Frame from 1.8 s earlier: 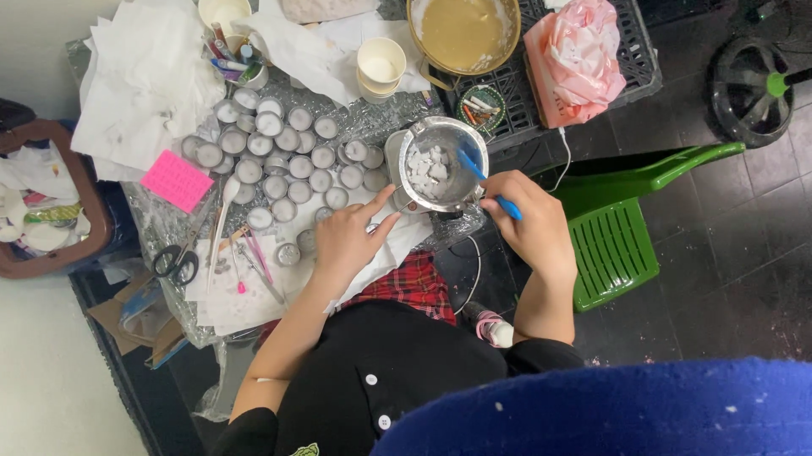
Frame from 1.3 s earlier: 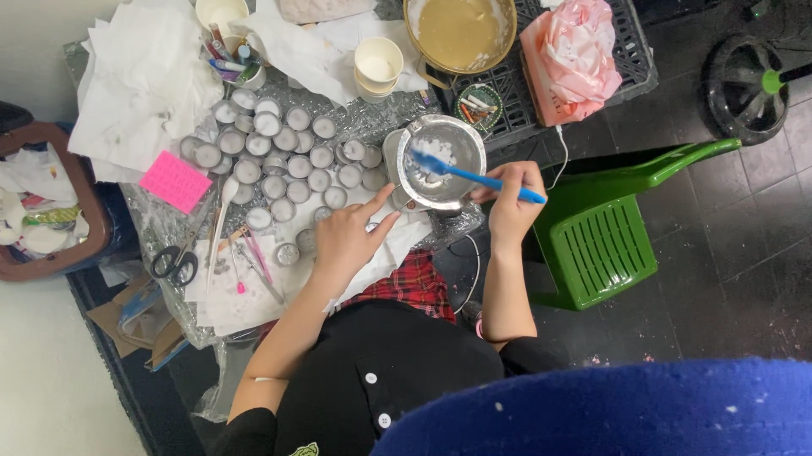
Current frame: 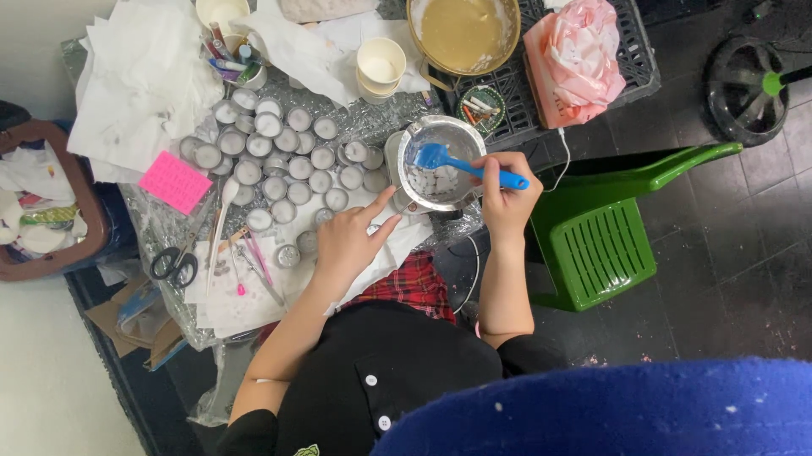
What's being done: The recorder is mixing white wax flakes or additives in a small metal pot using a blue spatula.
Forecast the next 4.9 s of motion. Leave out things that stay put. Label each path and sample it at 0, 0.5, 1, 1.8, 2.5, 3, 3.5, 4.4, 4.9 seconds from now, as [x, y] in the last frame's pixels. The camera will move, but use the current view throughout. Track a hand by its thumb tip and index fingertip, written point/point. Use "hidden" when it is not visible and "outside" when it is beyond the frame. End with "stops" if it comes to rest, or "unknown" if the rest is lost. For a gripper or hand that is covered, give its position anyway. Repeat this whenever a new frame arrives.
blue spatula: [471, 168] [471, 164] [486, 168] [487, 179] [503, 201] [483, 184] [478, 170] [475, 169] [478, 185]
right hand: [490, 157]/[487, 163] [484, 152]/[483, 160] [501, 156]/[500, 167] [516, 166]/[509, 170] [534, 181]/[523, 190] [495, 162]/[490, 174] [486, 162]/[484, 163] [498, 161]/[493, 163] [497, 174]/[493, 179]

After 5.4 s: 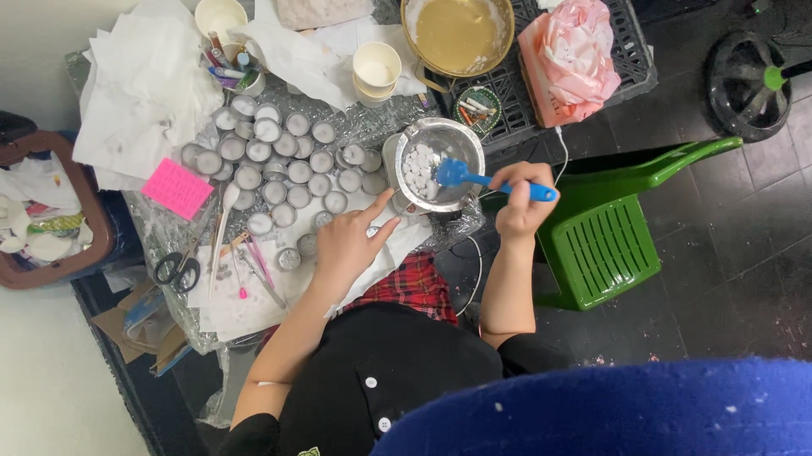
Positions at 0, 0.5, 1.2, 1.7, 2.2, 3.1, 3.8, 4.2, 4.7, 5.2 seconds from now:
blue spatula: [495, 184] [469, 175] [469, 180] [492, 171] [482, 183] [491, 175] [467, 167] [475, 168] [471, 163] [473, 174]
left hand: [397, 222]/[391, 188] [396, 222]/[389, 190] [397, 223]/[390, 190] [397, 222]/[390, 190] [396, 222]/[390, 190] [399, 224]/[392, 191] [408, 237]/[395, 197] [404, 233]/[398, 196] stops
right hand: [521, 179]/[514, 180] [490, 165]/[487, 167] [497, 174]/[488, 167] [505, 171]/[508, 172] [494, 172]/[491, 175] [510, 159]/[500, 161] [487, 156]/[482, 158] [493, 161]/[490, 161] [470, 171]/[480, 165] [476, 173]/[480, 172]

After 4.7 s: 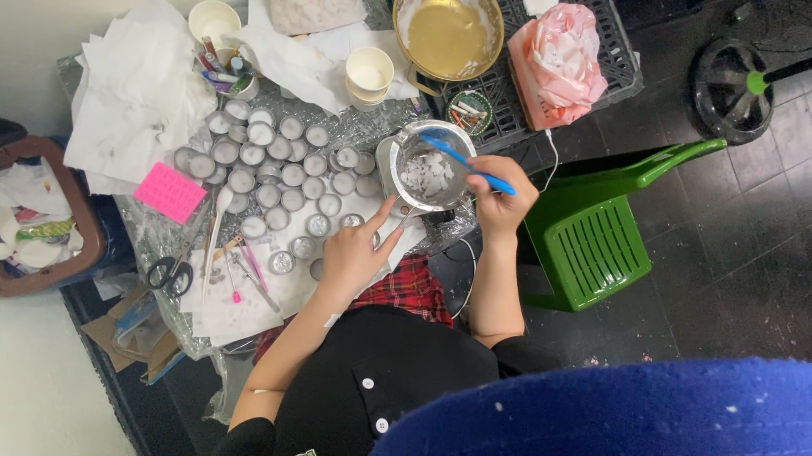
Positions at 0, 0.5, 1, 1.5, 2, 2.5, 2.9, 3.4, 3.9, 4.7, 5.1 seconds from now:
blue spatula: [467, 165] [469, 175] [493, 196] [455, 179] [462, 180] [469, 166] [460, 171] [484, 177] [471, 190] [458, 173] [459, 168]
right hand: [466, 172]/[476, 167] [472, 175]/[476, 173] [518, 185]/[510, 185] [472, 170]/[471, 171] [484, 174]/[482, 172] [495, 171]/[491, 165] [477, 168]/[473, 164] [510, 172]/[503, 169] [492, 182]/[486, 183] [467, 176]/[469, 171] [476, 170]/[476, 164]

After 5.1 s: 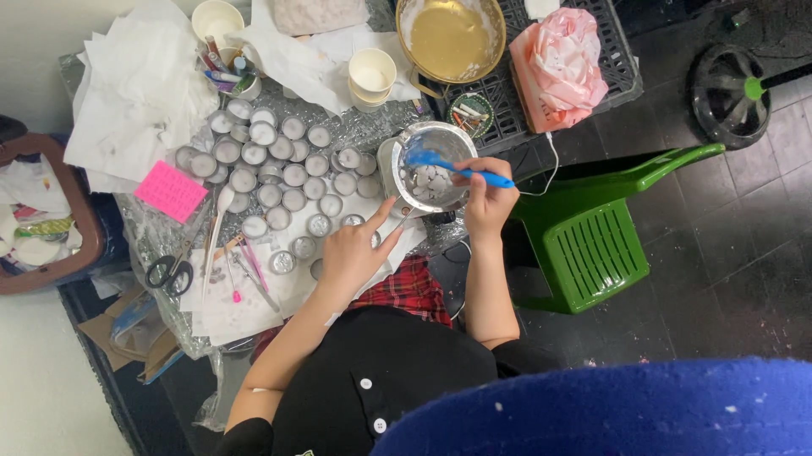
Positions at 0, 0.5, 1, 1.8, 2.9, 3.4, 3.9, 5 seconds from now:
blue spatula: [459, 170] [460, 177] [469, 177] [459, 178] [479, 192] [473, 188] [470, 196] [471, 175]
right hand: [476, 172]/[476, 166] [480, 179]/[475, 171] [498, 177]/[490, 175] [483, 175]/[476, 174] [491, 184]/[485, 182] [479, 182]/[473, 184] [482, 184]/[481, 187] [498, 173]/[490, 173]

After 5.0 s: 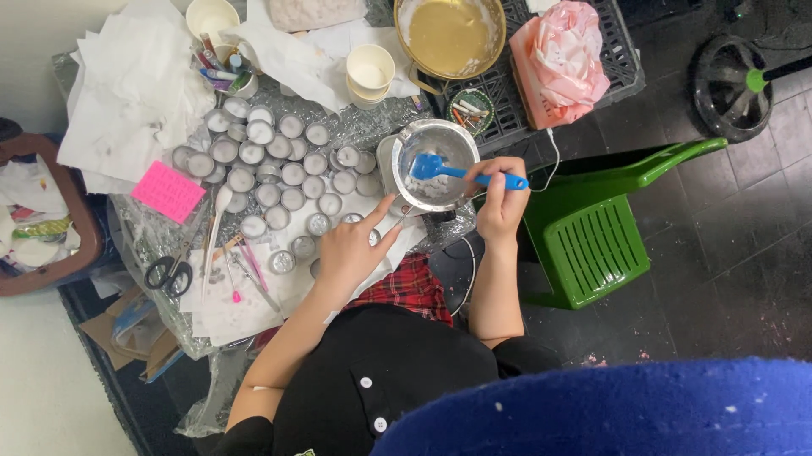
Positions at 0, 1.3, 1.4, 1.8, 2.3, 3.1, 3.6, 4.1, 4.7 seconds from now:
blue spatula: [471, 174] [483, 194] [493, 193] [485, 183] [469, 186] [478, 184] [496, 196] [470, 180] [466, 179]
right hand: [498, 171]/[490, 171] [506, 186]/[493, 184] [521, 182]/[506, 182] [509, 179]/[504, 176] [496, 180]/[487, 178] [495, 182]/[497, 176] [526, 190]/[514, 188] [497, 179]/[487, 173] [494, 175]/[485, 176]

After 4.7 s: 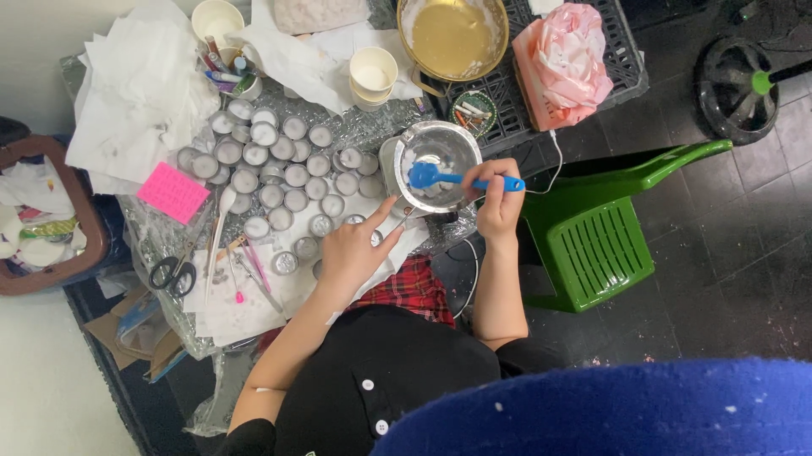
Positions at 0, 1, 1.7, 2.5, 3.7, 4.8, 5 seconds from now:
blue spatula: [467, 180] [472, 182] [485, 180] [483, 167] [490, 176] [498, 176] [492, 164]
right hand: [495, 176]/[486, 177] [502, 174]/[492, 178] [515, 165]/[501, 172] [507, 156]/[500, 162] [522, 158]/[509, 166] [496, 170]/[517, 170] [495, 160]/[510, 161]

